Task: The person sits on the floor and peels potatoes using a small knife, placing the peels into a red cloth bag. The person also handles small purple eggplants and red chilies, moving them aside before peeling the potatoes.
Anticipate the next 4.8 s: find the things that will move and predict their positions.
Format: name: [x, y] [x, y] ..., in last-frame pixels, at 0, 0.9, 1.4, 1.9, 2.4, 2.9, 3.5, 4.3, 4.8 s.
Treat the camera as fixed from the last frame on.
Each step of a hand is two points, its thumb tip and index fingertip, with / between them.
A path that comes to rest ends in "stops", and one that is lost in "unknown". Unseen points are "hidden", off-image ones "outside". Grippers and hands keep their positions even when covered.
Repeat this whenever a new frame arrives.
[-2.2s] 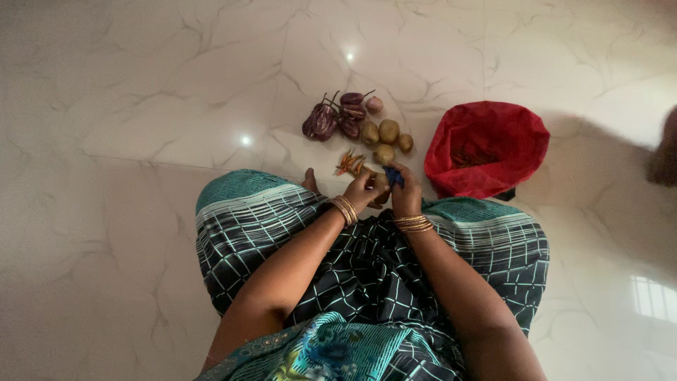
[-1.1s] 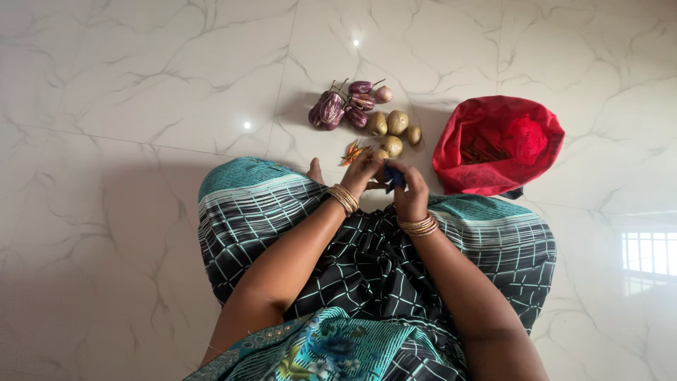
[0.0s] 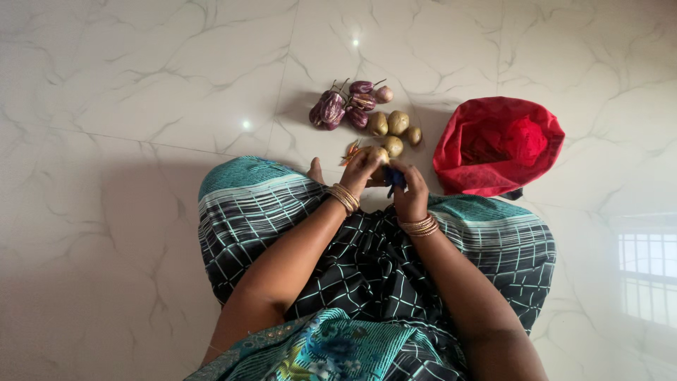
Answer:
large brown potato: [379, 161] [381, 159] [383, 168] [391, 173] [392, 171] [392, 171] [391, 176] [375, 153] [378, 155]
small blue cloth: [395, 179] [396, 177] [399, 174] [411, 173] [408, 172] [407, 168] [407, 170] [391, 167] [397, 176]
left hand: [377, 157]/[380, 151] [378, 152]/[381, 145] [379, 156]/[382, 151] [386, 166]/[391, 162] [391, 165]/[395, 160] [392, 172]/[394, 161] [395, 168]/[398, 171] [373, 150]/[377, 148] [374, 152]/[379, 146]
right hand: [399, 183]/[394, 162] [402, 179]/[395, 163] [404, 178]/[398, 159] [410, 173]/[411, 161] [410, 174]/[406, 159] [408, 170]/[407, 158] [405, 168]/[402, 156] [390, 179]/[389, 168] [393, 174]/[391, 165]

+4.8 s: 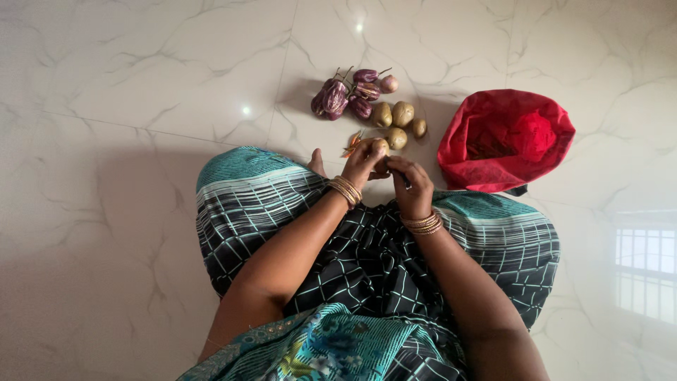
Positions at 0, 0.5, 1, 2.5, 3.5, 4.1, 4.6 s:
large brown potato: [380, 152] [381, 157] [379, 157] [389, 169] [384, 165] [381, 170] [379, 168]
small blue cloth: [400, 175] [398, 177] [396, 174] [412, 168] [404, 170] [396, 170] [398, 174]
left hand: [377, 149]/[381, 143] [379, 150]/[381, 144] [380, 151]/[380, 146] [391, 160]/[395, 154] [380, 153]/[385, 153] [383, 154]/[387, 159] [378, 149]/[383, 155]
right hand: [396, 172]/[394, 163] [394, 174]/[393, 165] [393, 173]/[393, 162] [406, 167]/[407, 154] [405, 168]/[405, 158] [399, 171]/[398, 160] [394, 173]/[394, 163]

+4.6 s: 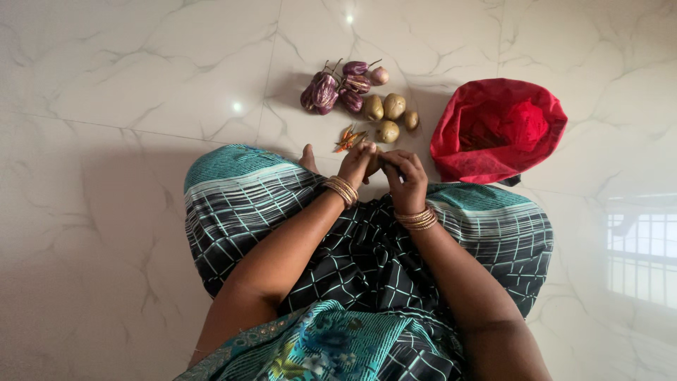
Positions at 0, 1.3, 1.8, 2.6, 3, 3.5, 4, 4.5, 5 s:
large brown potato: [373, 163] [372, 166] [370, 166] [367, 171] stops
small blue cloth: [392, 168] [392, 169] [389, 170] [384, 172] [384, 172] [379, 176] [381, 175] [382, 180] [379, 175]
left hand: [372, 144]/[377, 150] [371, 151]/[376, 154] [376, 155]/[375, 157] [367, 156]/[371, 155] [367, 153]/[370, 162] [364, 150]/[364, 155] [360, 148]/[361, 158] [362, 149]/[368, 164] [361, 149]/[364, 165]
right hand: [389, 167]/[388, 157] [388, 168]/[386, 157] [385, 168]/[384, 157] [384, 172]/[380, 160] [382, 171]/[378, 160] [375, 175]/[373, 166] [382, 169]/[378, 162] stops

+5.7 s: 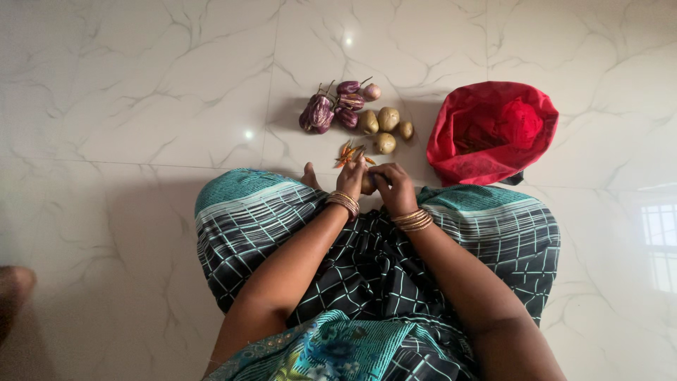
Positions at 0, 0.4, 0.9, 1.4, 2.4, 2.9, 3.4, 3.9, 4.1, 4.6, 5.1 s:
left hand: [362, 158]/[364, 170] [358, 157]/[360, 169] [357, 157]/[362, 165] [358, 158]/[367, 173] [354, 150]/[353, 155] [357, 150]/[363, 157] [365, 156]/[367, 168] [366, 156]/[372, 173] [358, 152]/[361, 159] [364, 157]/[365, 164] [366, 156]/[369, 159]
right hand: [377, 177]/[374, 169] [368, 187]/[364, 178] [380, 174]/[375, 171] [382, 174]/[377, 171] [374, 178]/[372, 169] [379, 175]/[376, 168] [381, 175]/[377, 168] [381, 172]/[376, 168] [377, 176]/[374, 171] [377, 172]/[374, 168] [377, 169]/[373, 165]

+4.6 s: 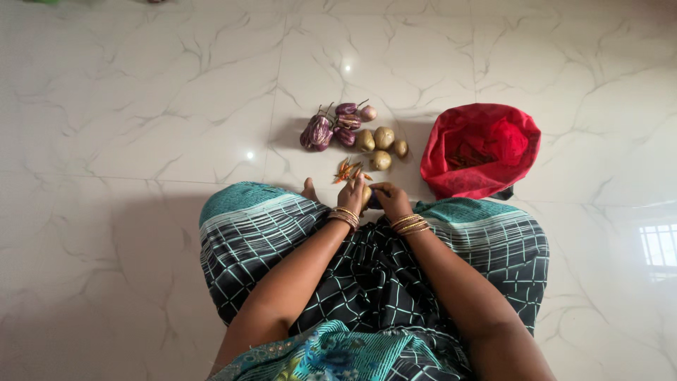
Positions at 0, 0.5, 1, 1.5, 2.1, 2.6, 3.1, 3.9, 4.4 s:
large brown potato: [365, 195] [367, 192] [368, 191] [370, 192] [370, 186] [365, 178] [373, 187] [360, 178] [361, 178]
small blue cloth: [376, 200] [376, 195] [377, 195] [380, 195] [378, 194] [369, 195] [385, 184] [363, 195] [365, 196]
left hand: [361, 174]/[362, 180] [363, 172]/[366, 175] [363, 173]/[367, 178] [365, 172]/[369, 178] [357, 169]/[367, 181] [354, 163]/[364, 172] [364, 169]/[373, 176] [345, 163]/[352, 167] [348, 162]/[355, 165]
right hand: [374, 188]/[371, 184] [374, 185]/[370, 181] [377, 186]/[372, 183] [378, 181]/[372, 179] [379, 183]/[373, 180] [371, 197]/[364, 186] [382, 184]/[379, 172] [364, 199]/[358, 186] [366, 197]/[362, 186]

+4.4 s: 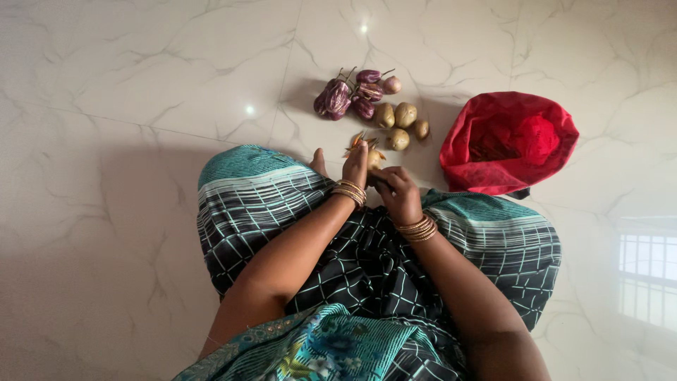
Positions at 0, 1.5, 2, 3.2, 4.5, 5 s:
large brown potato: [373, 160] [384, 169] [381, 170] [380, 164] [385, 175] [384, 183]
small blue cloth: [379, 181] [398, 168] [395, 170] [395, 173] [400, 171] [401, 176]
left hand: [363, 141]/[369, 146] [379, 152]/[384, 161] [377, 153]/[382, 157] [371, 149]/[379, 152] [395, 162]/[393, 163] [396, 166]/[391, 169]
right hand: [380, 183]/[377, 171] [400, 166]/[400, 154] [395, 167]/[394, 155] [394, 172]/[393, 160] [398, 173]/[400, 157] [481, 153]/[514, 156]

